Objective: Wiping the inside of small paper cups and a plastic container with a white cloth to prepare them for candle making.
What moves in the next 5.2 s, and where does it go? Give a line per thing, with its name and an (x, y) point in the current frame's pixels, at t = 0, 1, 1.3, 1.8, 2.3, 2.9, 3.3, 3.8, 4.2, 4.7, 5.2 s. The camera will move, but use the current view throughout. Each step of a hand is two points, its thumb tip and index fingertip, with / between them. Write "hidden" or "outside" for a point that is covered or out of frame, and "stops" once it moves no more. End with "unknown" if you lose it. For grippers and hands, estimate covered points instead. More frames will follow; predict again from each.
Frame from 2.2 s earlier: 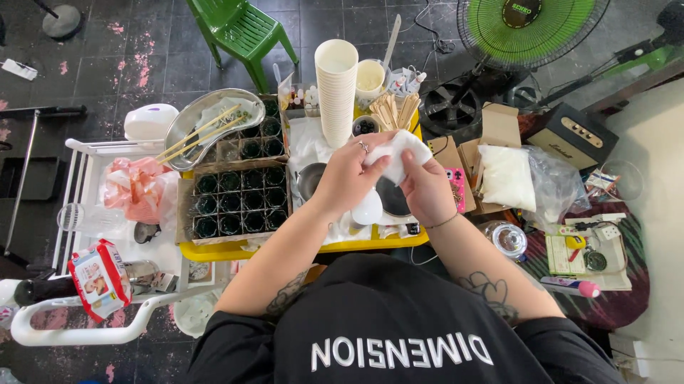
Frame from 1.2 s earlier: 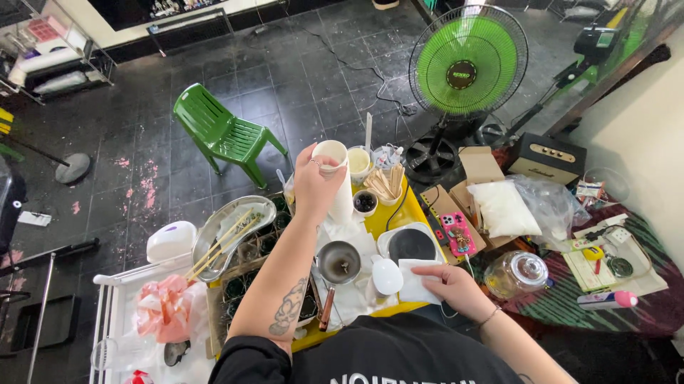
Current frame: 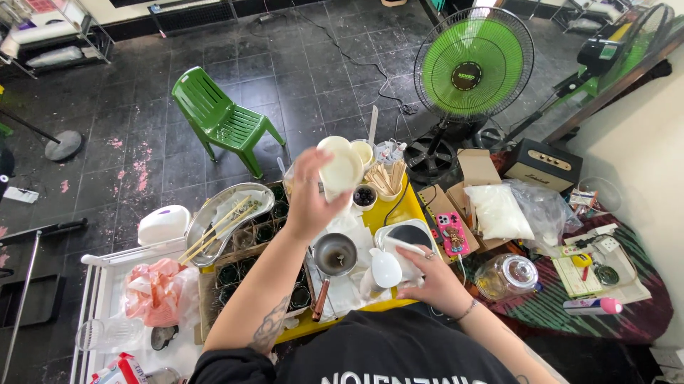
white cloth: (407, 256) hidden hidden (391, 234) (371, 249) hidden hidden hidden (362, 271) (326, 295) (332, 275)
small white paper cup: (340, 170) (367, 231) (370, 234) (361, 229) (338, 251) (296, 269) (380, 228) (378, 242) (317, 320) (317, 304) (294, 292)
left hand: (347, 187)/(326, 154) (363, 253)/(374, 231) (364, 255)/(375, 230) (363, 246)/(360, 216) (353, 258)/(350, 219) (304, 273)/(289, 220) (323, 296)/(307, 304) (314, 307)/(287, 311) (316, 323)/(326, 252) (311, 264)/(341, 261) (334, 308)/(291, 258)
right hand: (399, 293)/(397, 251) (363, 286)/(366, 247) (361, 285)/(366, 246) (373, 298)/(378, 241) (367, 246)/(362, 247) (323, 279)/(315, 259) (396, 244)/(390, 220) (395, 254)/(390, 232) (360, 322)/(345, 304) (352, 358)/(332, 321) (353, 340)/(314, 267)

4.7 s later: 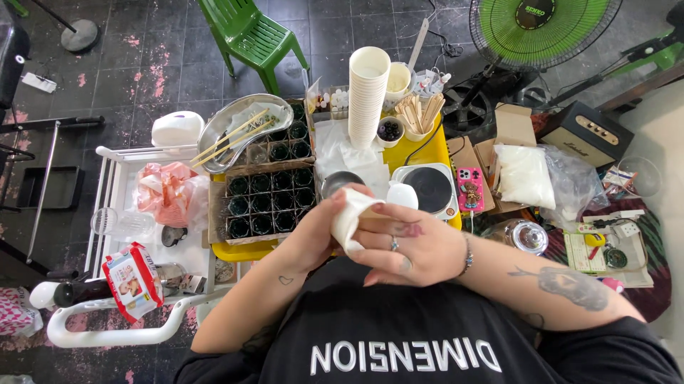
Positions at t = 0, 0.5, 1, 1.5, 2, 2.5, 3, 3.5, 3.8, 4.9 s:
white cloth: (353, 222) (366, 199) (355, 214) (380, 209) (350, 223) (367, 219) (387, 214) (393, 213) (418, 152) (355, 209)
small white paper cup: (351, 220) (342, 199) (353, 213) (351, 204) (343, 222) (355, 225) (353, 194) (372, 241) (376, 211) (351, 184)
left hand: (338, 193)/(368, 197) (360, 234)/(323, 177) (333, 182)/(368, 194) (349, 237)/(344, 179) (333, 188)/(356, 203) (366, 229)/(361, 250) (366, 222)/(344, 175) (360, 244)/(350, 228) (365, 232)/(355, 224) (351, 222)/(346, 215)
right hand: (368, 287)/(358, 245) (379, 265)/(346, 190) (379, 238)/(367, 229) (371, 266)/(358, 222) (381, 201)/(359, 207) (375, 263)/(369, 248) (377, 227)/(367, 218) (393, 252)/(383, 231) (413, 175)/(426, 150) (373, 241)/(360, 226)

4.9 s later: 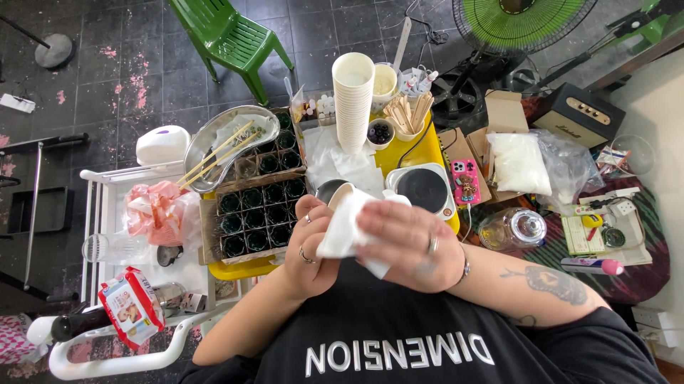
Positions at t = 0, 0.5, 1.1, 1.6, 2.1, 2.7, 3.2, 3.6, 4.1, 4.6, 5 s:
white cloth: (351, 229) (345, 185) (356, 206) (359, 198) (355, 209) (464, 232) (502, 223) (506, 217) (470, 236) (452, 243) hidden
small white paper cup: (344, 203) (350, 232) (375, 254) (385, 245) (379, 260) (285, 150) (317, 138) (323, 141) stops
small white paper cup: (353, 70) (353, 70) (353, 70) (353, 70) (353, 70) (353, 70) (353, 70) (353, 70) (364, 71) (366, 54) (356, 158)
left hand: (348, 241)/(342, 238) (352, 243)/(360, 230) (369, 265)/(364, 266) (376, 267)/(366, 259) (364, 274)/(367, 272) (300, 173)/(299, 171) (313, 158)/(318, 159) (316, 140)/(315, 142) (360, 95)/(371, 83) (368, 86)/(362, 81) (359, 178)/(363, 157)
right hand: (371, 260)/(357, 250) (360, 253)/(357, 186) (371, 274)/(369, 212) (380, 271)/(369, 201) (376, 278)/(371, 218) (477, 227)/(475, 218) (518, 221)/(513, 212) (522, 213)/(513, 204) (475, 225)/(465, 222) (443, 242)/(442, 223) (386, 238)/(403, 177)

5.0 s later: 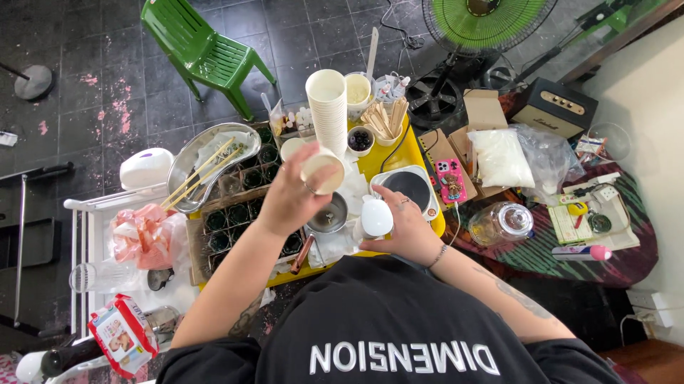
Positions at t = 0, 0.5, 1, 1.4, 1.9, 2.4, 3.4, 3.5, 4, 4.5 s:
white cloth: hidden hidden hidden (410, 214) (341, 258) (354, 224) (338, 264) (341, 262) (355, 260) (349, 284)
small white paper cup: (322, 173) (351, 180) (362, 183) (340, 196) (323, 252) (322, 244) (309, 240) (311, 244) (332, 233) (332, 250)
left hand: (330, 191)/(329, 170) (355, 199)/(374, 183) (362, 200)/(384, 189) (351, 217)/(327, 169) (339, 283)/(341, 219) (335, 273)/(318, 224) (309, 259)/(301, 216) (321, 271)/(303, 225) (332, 262)/(318, 206) (297, 222)/(339, 220)
right hand: (363, 248)/(374, 186) (355, 248)/(362, 203) (355, 252)/(361, 206) (407, 232)/(403, 183) (362, 266)/(351, 271) (355, 261)/(344, 257) (343, 294)/(321, 256) (346, 295)/(322, 250) (358, 252)/(355, 250) (350, 269)/(330, 276)

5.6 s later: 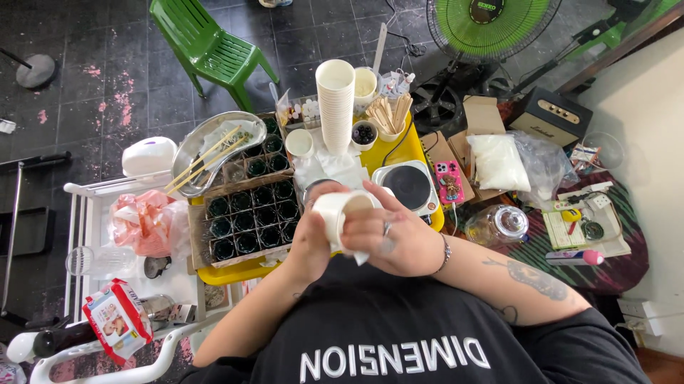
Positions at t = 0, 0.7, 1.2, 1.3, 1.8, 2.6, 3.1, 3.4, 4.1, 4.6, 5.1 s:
white cloth: (358, 254) (361, 269) (366, 243) (371, 229) (367, 208) (384, 188) (382, 206) (381, 212) (343, 174) (371, 183) (452, 178)
small white paper cup: (344, 220) (341, 235) (336, 218) (337, 214) (346, 218) (341, 205) (352, 206) (360, 235) (341, 185) (369, 215) (288, 130)
left hand: (315, 218)/(338, 191) (309, 209)/(350, 208) (345, 248)/(319, 194) (359, 241)/(320, 205) (333, 219)/(340, 195) (356, 240)/(324, 196) (365, 231)/(345, 212) (351, 244)/(340, 203) (349, 209)/(347, 195) (350, 225)/(365, 237) (298, 144)/(299, 139)
right hand: (364, 249)/(345, 244) (363, 253)/(346, 254) (355, 257)/(340, 240) (371, 241)/(351, 225) (381, 228)/(371, 229) (406, 192)/(391, 174) (370, 228)/(371, 194) (378, 244)/(375, 210) (359, 204)/(344, 188) (373, 183)/(347, 188) (470, 170)/(463, 160)

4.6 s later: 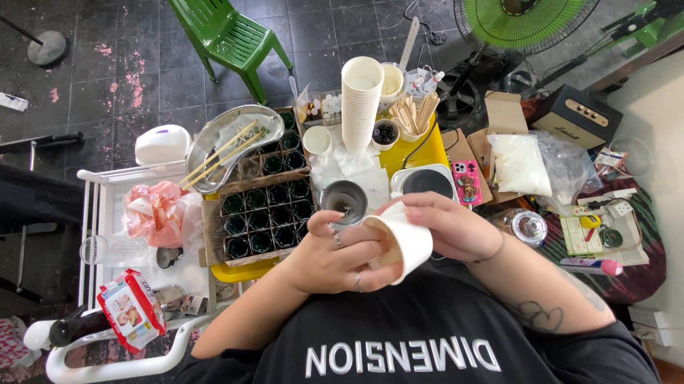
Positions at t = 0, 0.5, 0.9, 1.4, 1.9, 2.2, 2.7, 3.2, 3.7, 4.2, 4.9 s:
white cloth: (404, 211) (486, 205) (498, 226) (482, 241) (450, 259) (441, 257) (426, 253) (410, 249) (471, 249) (423, 225) (451, 228)
small white paper cup: (400, 243) (310, 137) (323, 137) stops
small white paper cup: (362, 75) (362, 75) (362, 75) (362, 82) (360, 77) (378, 164) (396, 175) (396, 172) (366, 192) (400, 239) (420, 220)
left hand: (381, 255)/(398, 270) (320, 153)/(322, 147) (333, 146)/(328, 139) (353, 106)/(372, 93) (374, 107)/(361, 104) (376, 185)/(377, 174) (389, 195)/(406, 176) (393, 191)/(403, 170) (378, 218)/(348, 162) (398, 237)/(408, 208) (445, 243)/(430, 216)
right hand: (407, 212)/(377, 214) (507, 200)/(499, 188) (517, 223)/(515, 210) (495, 230)/(490, 228) (431, 256)/(433, 225) (393, 246)/(405, 183) (381, 237)/(392, 203) (388, 243)/(398, 192) (481, 254)/(455, 208) (433, 243)/(427, 247) (451, 222)/(440, 211)

